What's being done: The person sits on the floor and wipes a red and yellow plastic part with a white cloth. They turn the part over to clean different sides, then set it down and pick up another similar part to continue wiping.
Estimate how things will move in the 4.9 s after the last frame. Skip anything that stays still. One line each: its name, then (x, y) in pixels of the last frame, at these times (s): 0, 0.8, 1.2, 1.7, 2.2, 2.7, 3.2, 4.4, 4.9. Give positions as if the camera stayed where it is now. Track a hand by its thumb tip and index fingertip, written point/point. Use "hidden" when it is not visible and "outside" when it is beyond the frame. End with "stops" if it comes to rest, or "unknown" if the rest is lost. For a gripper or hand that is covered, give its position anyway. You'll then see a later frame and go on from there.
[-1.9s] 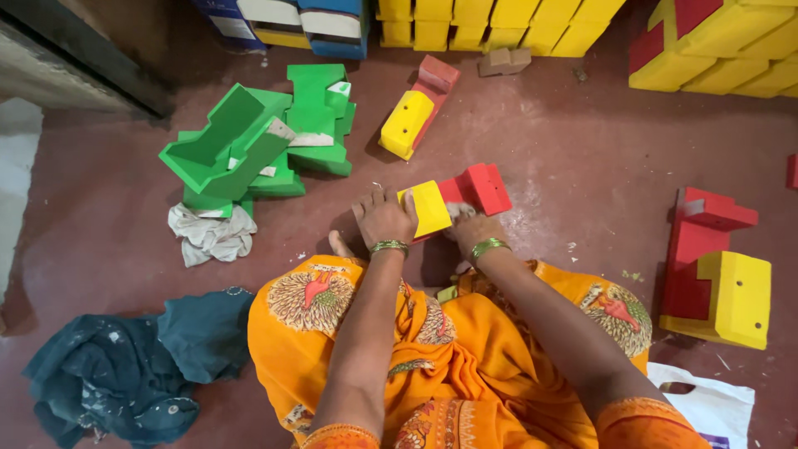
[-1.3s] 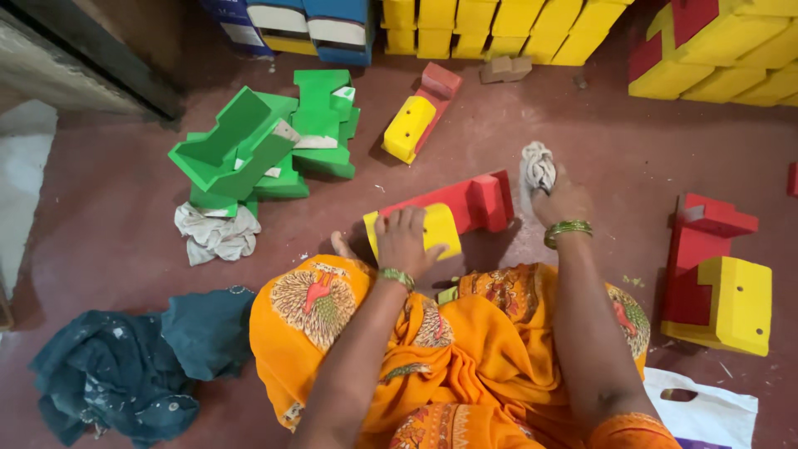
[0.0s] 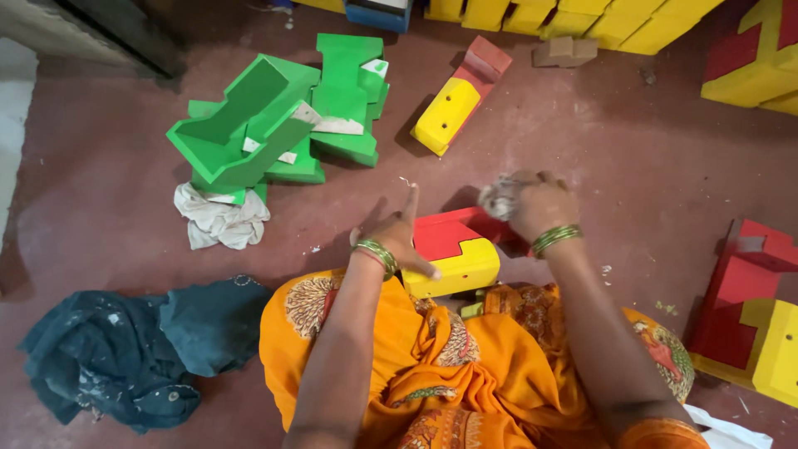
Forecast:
red and yellow toy truck body: (464, 243) (486, 229) (462, 241) (459, 243) (468, 242) (463, 238) (461, 238) (465, 240) (453, 233)
crumpled white cloth: (501, 197) (430, 228) (514, 196) (522, 196) (574, 197) (588, 183) (574, 184) (663, 174) (696, 181)
left hand: (434, 280)/(413, 184) (431, 193)/(399, 176) (426, 202)/(394, 183) (415, 198)/(389, 181) (423, 200)/(395, 183) (414, 198)/(390, 181) (414, 199)/(390, 180) (422, 198)/(400, 181) (412, 227)/(414, 196)
right hand: (509, 207)/(495, 192) (442, 245)/(431, 235) (515, 199)/(523, 188) (544, 215)/(543, 190) (602, 209)/(598, 195) (608, 195)/(596, 180) (596, 190)/(588, 184) (669, 182)/(703, 156) (701, 192)/(733, 173)

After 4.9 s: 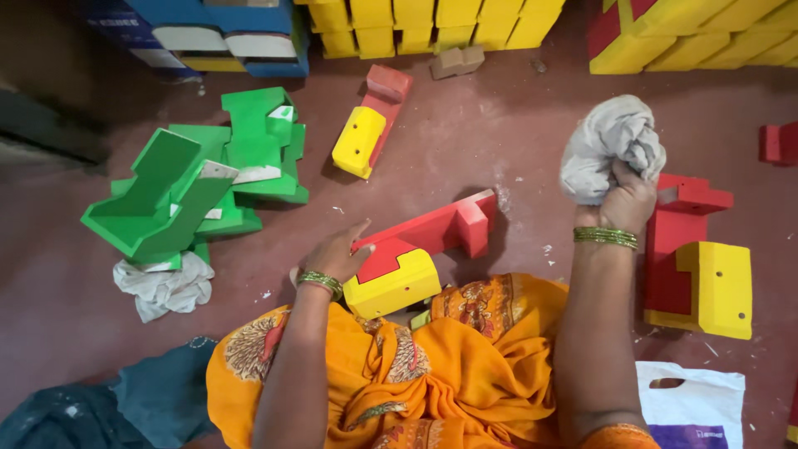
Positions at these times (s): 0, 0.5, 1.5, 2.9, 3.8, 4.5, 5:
crumpled white cloth: (611, 146) (515, 237) (483, 245) (492, 237) (509, 218) (532, 214) (533, 188)
left hand: (371, 248)/(367, 218) (379, 231)/(376, 205) (452, 206)/(461, 188) (394, 209)/(399, 210) (310, 229)/(314, 223) (318, 212)/(319, 204) (343, 219)/(334, 188)
right hand: (617, 155)/(639, 131) (530, 226)/(521, 211) (495, 246)/(472, 224) (506, 234)/(482, 215) (525, 214)/(509, 189) (545, 208)/(531, 183) (549, 181)/(543, 156)

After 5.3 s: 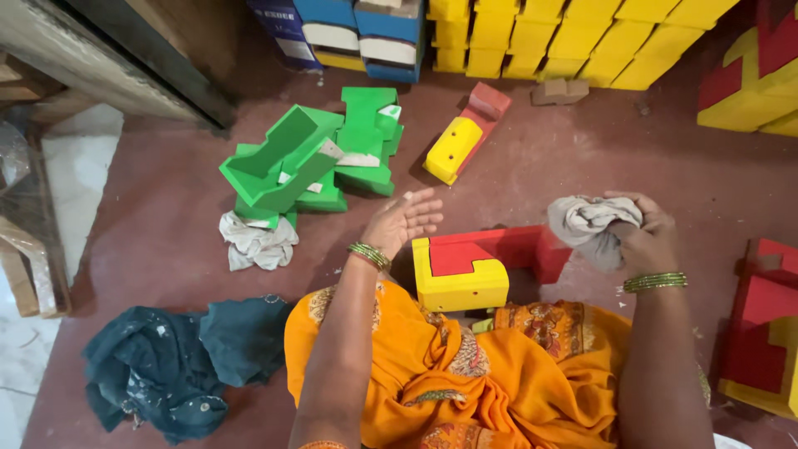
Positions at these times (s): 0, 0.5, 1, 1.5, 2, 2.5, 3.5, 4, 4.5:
red and yellow toy truck body: (484, 258) (484, 258) (484, 261) (469, 266) (476, 258) (476, 262) (481, 233) (485, 235) (484, 211)
crumpled white cloth: (594, 226) (492, 218) (527, 236) (464, 241) (558, 222) (505, 219) (487, 206) (489, 289) (566, 214)
left hand: (408, 194)/(429, 193) (430, 222)/(431, 212) (426, 199)/(425, 212) (409, 200)/(416, 214) (413, 198)/(417, 212) (414, 199)/(414, 215) (458, 265)/(458, 203) (459, 257)/(458, 196) (471, 248)/(454, 190)
right hand: (610, 217)/(608, 195) (508, 233)/(496, 206) (535, 237)/(537, 229) (467, 245)/(465, 242) (570, 229)/(552, 219) (525, 239)/(499, 223) (496, 243)/(490, 228) (514, 296)/(505, 276) (573, 229)/(577, 204)

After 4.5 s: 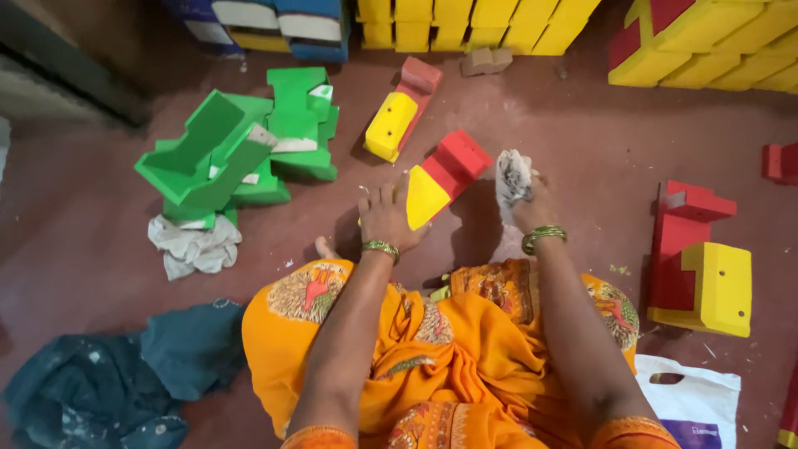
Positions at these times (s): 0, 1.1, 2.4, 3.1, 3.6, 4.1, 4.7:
red and yellow toy truck body: (434, 183) (432, 187) (425, 183) (427, 180) (426, 180) (419, 179) (418, 178)
crumpled white cloth: (512, 181) (492, 208) (460, 181) (434, 232) (473, 175) (460, 196) (439, 196)
left hand: (428, 226)/(403, 171) (430, 228)/(408, 171) (415, 203)/(388, 160) (405, 199)/(384, 166) (407, 198)/(386, 164) stops
right hand: (520, 195)/(521, 170) (496, 206)/(500, 204) (446, 205)/(455, 178) (448, 243)/(441, 219) (460, 191)/(460, 177) (468, 199)/(466, 179) (440, 207)/(436, 190)

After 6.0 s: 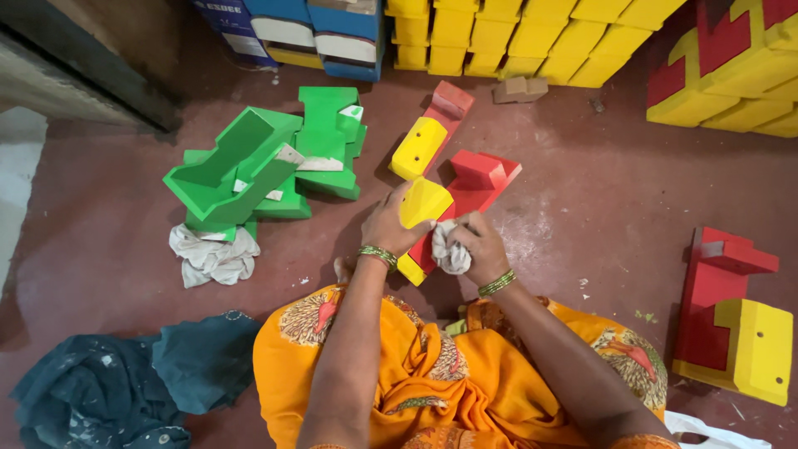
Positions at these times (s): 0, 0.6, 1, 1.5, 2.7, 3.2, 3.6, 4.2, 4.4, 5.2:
red and yellow toy truck body: (453, 208) (453, 209) (442, 214) (442, 211) (449, 208) (451, 206) (449, 205) (447, 204) (452, 208) (460, 225)
crumpled white cloth: (450, 247) (427, 255) (463, 211) (467, 209) (419, 262) (444, 248) (502, 202) (520, 212) (496, 223) (500, 224)
left hand: (431, 225)/(408, 179) (407, 197)/(405, 181) (400, 195)/(403, 181) (395, 195)/(402, 179) (391, 191)/(397, 181) (392, 189)/(398, 181) (401, 192)/(400, 185) (415, 200)/(401, 184) (435, 232)/(408, 186) (437, 229)/(426, 200)
right hand: (445, 247)/(449, 240) (436, 270)/(425, 263) (469, 227)/(461, 210) (471, 223)/(464, 206) (434, 285)/(419, 283) (454, 264)/(439, 259) (502, 216)/(501, 200) (519, 204)/(525, 184) (499, 217)/(513, 193) (501, 217)/(504, 205)

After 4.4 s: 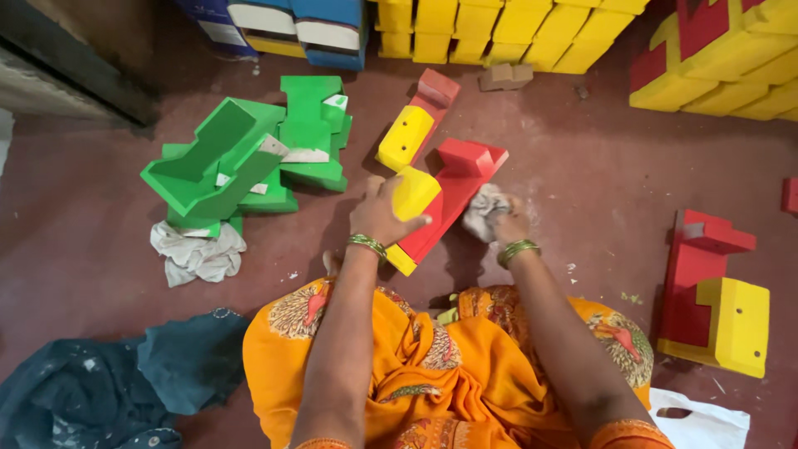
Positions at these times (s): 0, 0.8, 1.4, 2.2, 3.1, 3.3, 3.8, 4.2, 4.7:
red and yellow toy truck body: (441, 197) (450, 215) (442, 207) (473, 225) (477, 216) (475, 217) (468, 224) (461, 220) (462, 218)
crumpled white cloth: (485, 211) (490, 212) (541, 198) (463, 225) (420, 233) (419, 227) (545, 187) (540, 202) (553, 194)
left hand: (425, 222)/(397, 177) (427, 219)/(415, 190) (438, 264)/(419, 205) (418, 233)/(419, 213) (387, 185)/(403, 182) (363, 184)/(387, 182) (444, 266)/(438, 198) (435, 263)/(431, 196) (450, 269)/(445, 191)
right hand: (488, 205)/(501, 181) (490, 205)/(492, 193) (546, 199)/(554, 180) (477, 234)/(469, 216) (434, 244)/(424, 224) (430, 231)/(420, 213) (538, 207)/(536, 184) (541, 218)/(534, 193) (556, 208)/(552, 182)

